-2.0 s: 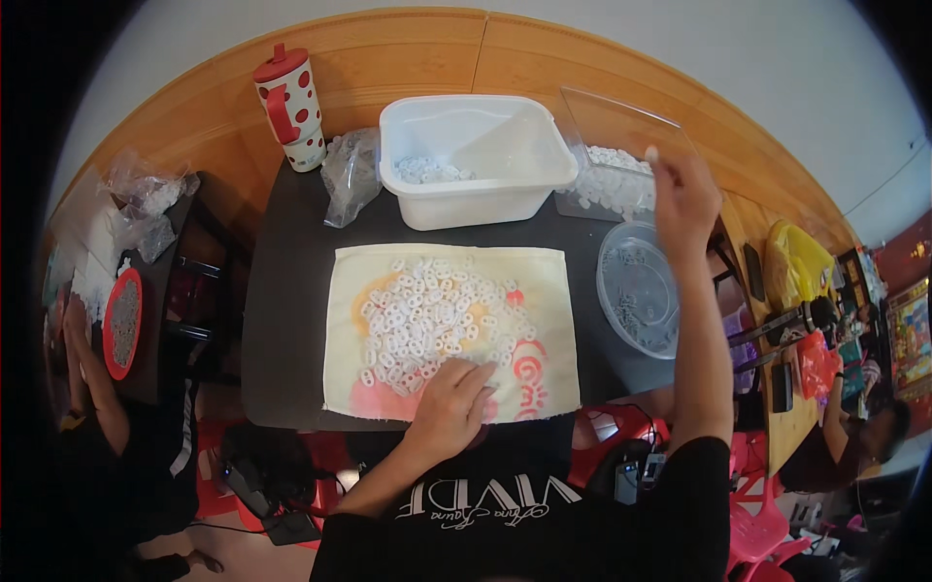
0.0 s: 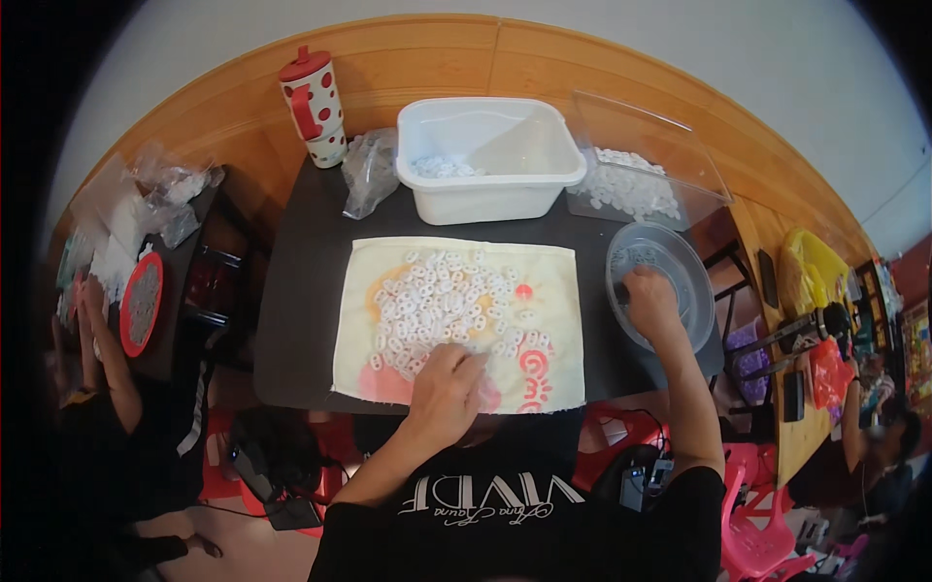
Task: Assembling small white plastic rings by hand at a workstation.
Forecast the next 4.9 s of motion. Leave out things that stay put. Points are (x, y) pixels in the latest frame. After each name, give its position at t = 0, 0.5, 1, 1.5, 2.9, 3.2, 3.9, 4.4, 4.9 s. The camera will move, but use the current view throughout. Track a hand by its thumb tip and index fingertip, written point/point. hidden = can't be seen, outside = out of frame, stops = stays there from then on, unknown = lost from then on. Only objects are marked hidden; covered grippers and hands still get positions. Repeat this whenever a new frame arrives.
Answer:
small white plastic ring: hidden hidden hidden hidden hidden hidden hidden (472, 334) (494, 347)
left hand: (474, 377)/(483, 359) (496, 353)/(505, 329) (455, 340)/(461, 320) (490, 364)/(502, 328) (378, 303)/(389, 292) (419, 311)/(429, 299) (465, 356)/(469, 344) (460, 342)/(472, 328) (484, 350)/(493, 340)
right hand: (630, 291)/(627, 288) (632, 286)/(625, 282) (566, 339)/(564, 335) (544, 345)/(542, 343) (545, 348)/(543, 344) (546, 347)/(545, 344) (547, 349)/(543, 346) (549, 346)/(546, 343) (513, 351)/(510, 347)

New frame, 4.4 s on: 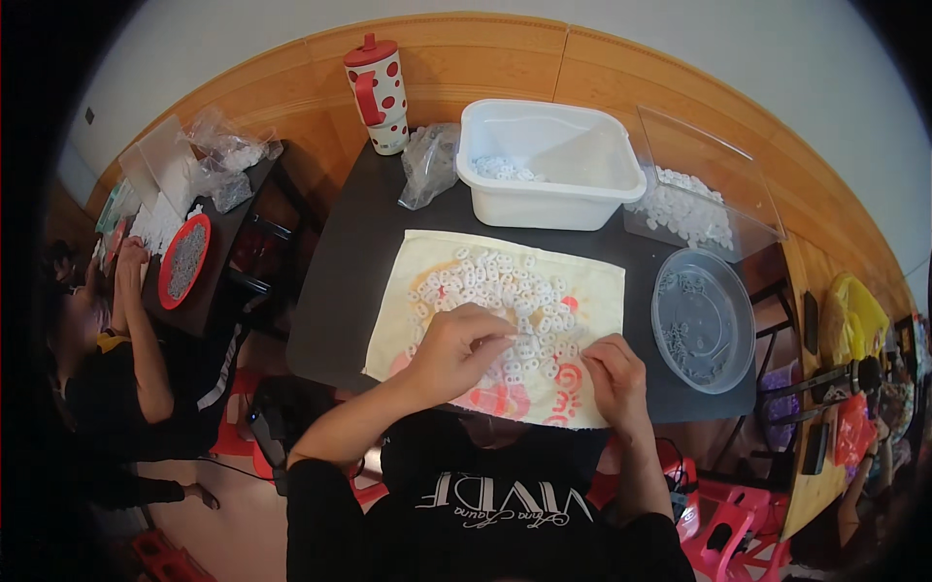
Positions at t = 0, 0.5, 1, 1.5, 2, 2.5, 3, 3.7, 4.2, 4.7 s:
small white plastic ring: (513, 338) (533, 354) (537, 362) (539, 361) (535, 356) (524, 351) (524, 342) (526, 349) (544, 361) (542, 366)
left hand: (499, 343)/(514, 332) (522, 356)/(533, 347) (526, 367)/(537, 355) (526, 367)/(538, 361) (527, 363)/(536, 345) (518, 356)/(522, 348) (519, 360)/(526, 336) (521, 364)/(530, 340) (533, 379)/(545, 350) (535, 379)/(547, 349)
right hand: (587, 361)/(585, 357) (551, 361)/(548, 357) (547, 360)/(546, 359) (546, 360)/(544, 359) (555, 354)/(546, 353) (578, 379)/(580, 370) (558, 379)/(559, 367) (545, 377)/(554, 367) (571, 360)/(570, 353) (558, 364)/(557, 356)

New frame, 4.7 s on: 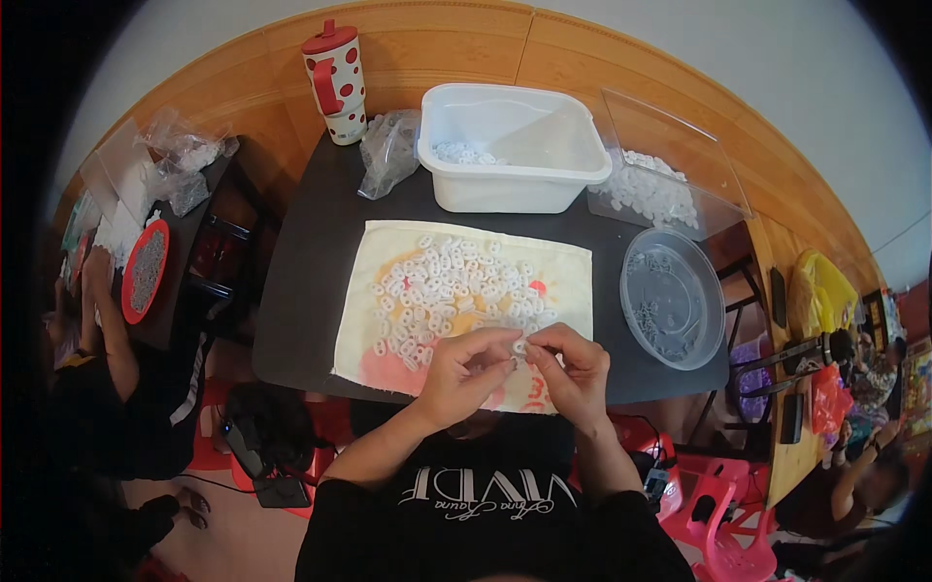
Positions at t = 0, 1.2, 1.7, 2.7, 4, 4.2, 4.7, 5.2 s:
left hand: (509, 367)/(519, 336) (490, 377)/(505, 365) (492, 387)/(500, 376) (482, 386)/(499, 363) (476, 378)/(485, 348) (478, 376)/(486, 347) (492, 351)/(498, 335) (489, 360)/(497, 355)
right hand: (531, 350)/(530, 342) (523, 374)/(518, 368) (521, 388)/(515, 378) (644, 246)/(644, 245) (523, 324)/(516, 314) (522, 325)/(517, 316) (509, 350)/(511, 343) (683, 295)/(682, 285)

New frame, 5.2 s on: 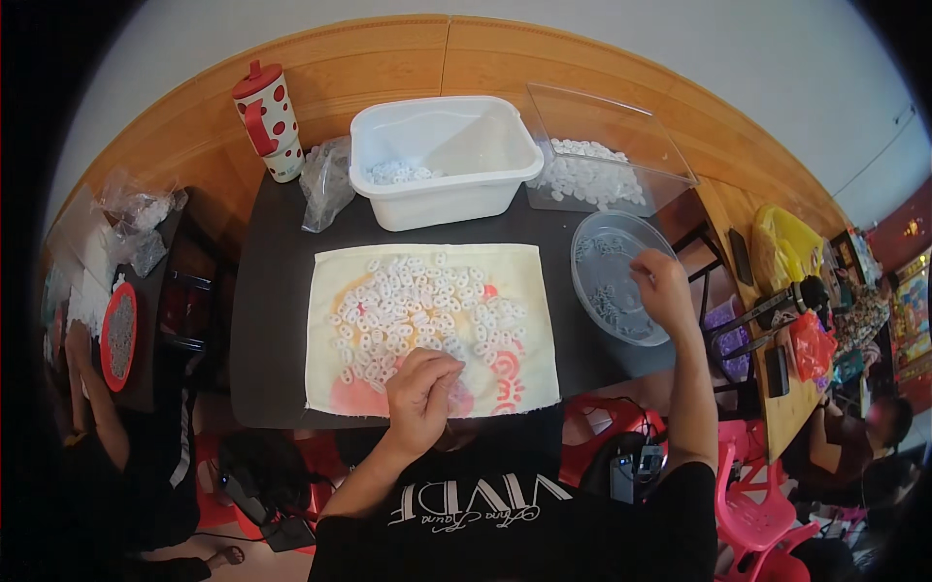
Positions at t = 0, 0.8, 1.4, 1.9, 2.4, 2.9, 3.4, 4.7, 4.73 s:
left hand: (452, 371)/(458, 364) (456, 376)/(459, 369) (456, 376)/(459, 369) (453, 375)/(457, 366) (452, 375)/(457, 360) (456, 376)/(447, 349) (454, 376)/(449, 350) (451, 373)/(453, 365) (450, 374)/(452, 365)
right hand: (637, 272)/(635, 262) (638, 258)/(630, 250) (630, 259)/(625, 254) (593, 276)/(592, 274) (472, 365)/(464, 356) (470, 367)/(464, 362) (472, 366)/(466, 363) (500, 368)/(492, 352) (501, 368)/(493, 352)

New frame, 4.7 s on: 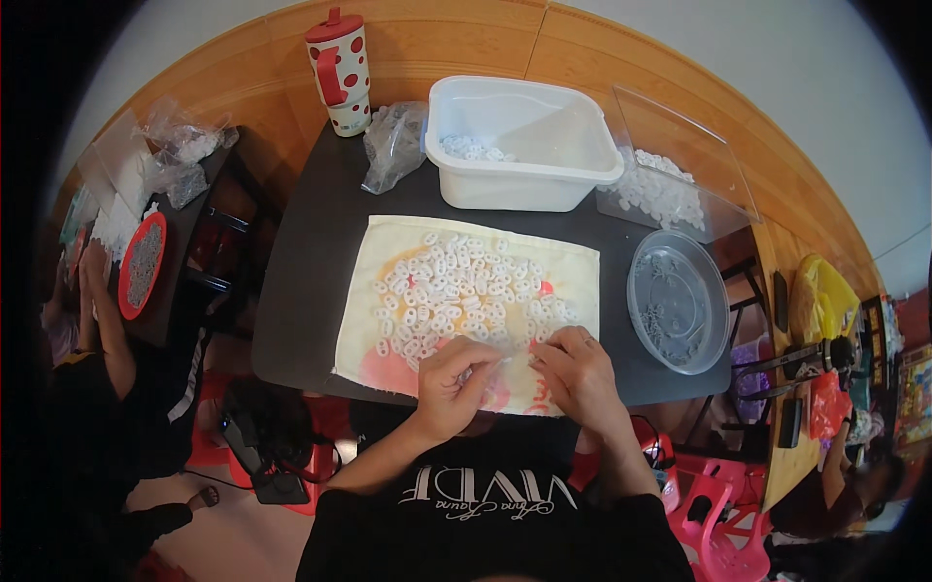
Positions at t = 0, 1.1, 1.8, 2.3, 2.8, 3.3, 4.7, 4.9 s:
left hand: (491, 364)/(495, 356) (500, 373)/(508, 344) (502, 373)/(508, 347) (504, 375)/(514, 347) (502, 379)/(511, 363) (496, 388)/(506, 377) (501, 382)/(513, 360) (500, 384)/(512, 364)
right hand: (541, 367)/(538, 350) (532, 352)/(527, 344) (523, 364)/(515, 354) (526, 370)/(518, 358) (530, 375)/(519, 368) (529, 393)/(516, 378) (700, 175)/(698, 174) (571, 304)/(563, 294)

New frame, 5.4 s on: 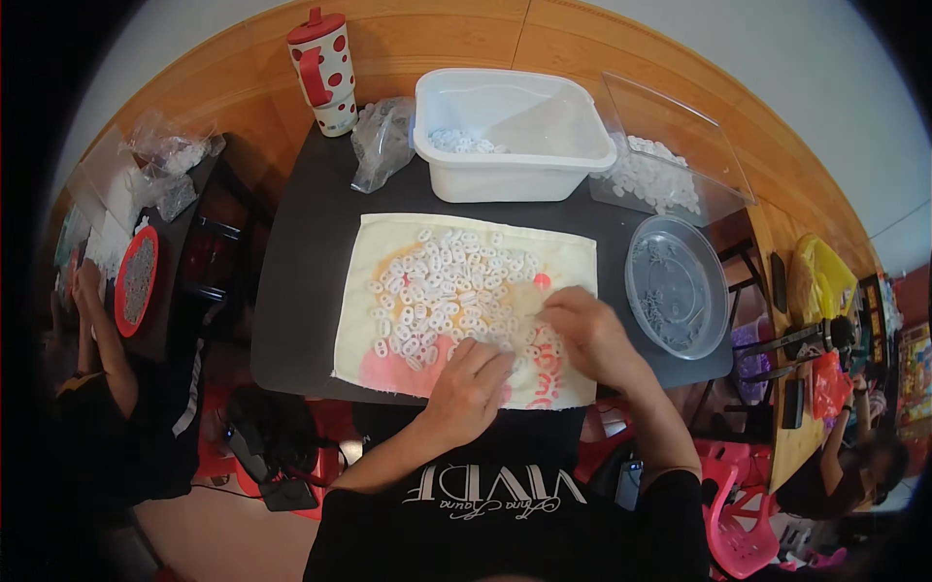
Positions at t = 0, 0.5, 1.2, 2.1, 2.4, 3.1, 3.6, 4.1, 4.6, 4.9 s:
small white plastic ring: hidden hidden hidden (486, 357) (501, 359) (498, 345) stops
left hand: (503, 376)/(512, 359) (489, 383)/(503, 361) (485, 380)/(495, 356) (484, 367)/(489, 351) (496, 366)/(502, 352) (493, 358)/(499, 339) stops
right hand: (565, 335)/(545, 319) (532, 323)/(519, 315) (506, 326)/(503, 319) (648, 278)/(646, 267) (672, 268)/(669, 258) (677, 267)/(673, 261) (524, 349)/(518, 343) (517, 348)/(515, 346) (514, 349)/(513, 347) (530, 336)/(521, 333)

